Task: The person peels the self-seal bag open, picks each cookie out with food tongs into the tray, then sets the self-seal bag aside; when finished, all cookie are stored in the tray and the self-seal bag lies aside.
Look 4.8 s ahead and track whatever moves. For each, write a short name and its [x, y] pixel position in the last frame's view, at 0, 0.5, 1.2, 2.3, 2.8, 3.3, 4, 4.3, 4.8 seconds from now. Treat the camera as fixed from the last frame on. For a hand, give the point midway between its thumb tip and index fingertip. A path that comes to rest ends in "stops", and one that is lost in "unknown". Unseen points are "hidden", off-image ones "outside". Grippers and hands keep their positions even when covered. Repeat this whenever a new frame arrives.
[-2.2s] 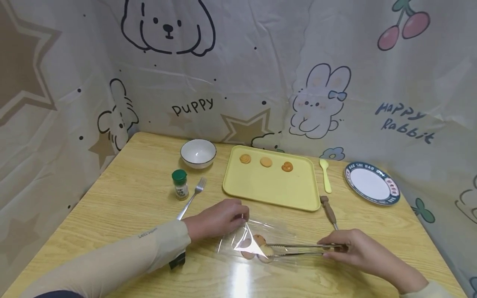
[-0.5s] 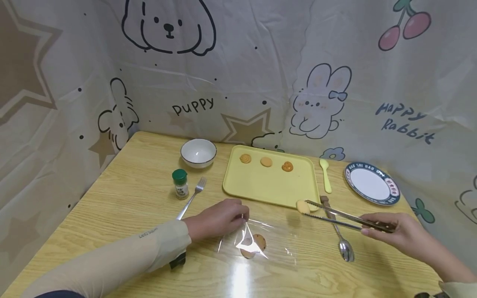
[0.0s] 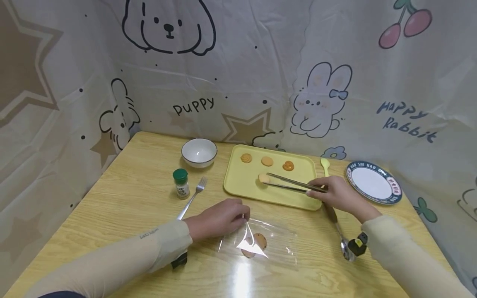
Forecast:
metal food tongs: [295, 185] [276, 183] [312, 192] [307, 241] [297, 239] [315, 238] [343, 213] [317, 192] [302, 191]
pale round cookie: [264, 178] [247, 178] stops
brown speckled cookie: [259, 241] [259, 241] [259, 241] [259, 241] [257, 240] [270, 233] [300, 197] [281, 182] [269, 183]
right hand: [305, 189] [284, 187] [322, 197] [318, 240] [307, 238] [325, 239] [351, 217] [325, 198] [309, 196]

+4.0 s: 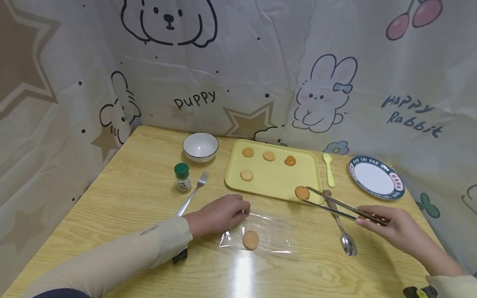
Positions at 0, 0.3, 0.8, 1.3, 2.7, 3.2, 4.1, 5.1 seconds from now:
metal food tongs: [345, 209] [319, 188] [304, 187] [310, 184] [306, 236] [290, 237] [292, 231] [345, 208]
brown speckled cookie: [302, 193] [283, 177] [271, 179] stops
golden round cookie: [250, 240] [250, 240] [250, 240] [250, 240] [250, 240] [249, 239] [250, 226] [304, 191]
right hand: [353, 213] [327, 194] [311, 192] [318, 190] [318, 236] [301, 235] [304, 232] [354, 214]

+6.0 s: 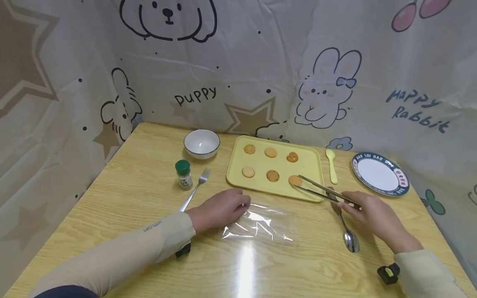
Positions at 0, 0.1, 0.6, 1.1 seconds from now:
metal food tongs: [329, 194] [329, 193] [353, 196] [393, 225]
right hand: [336, 198] [336, 198] [361, 203] [400, 233]

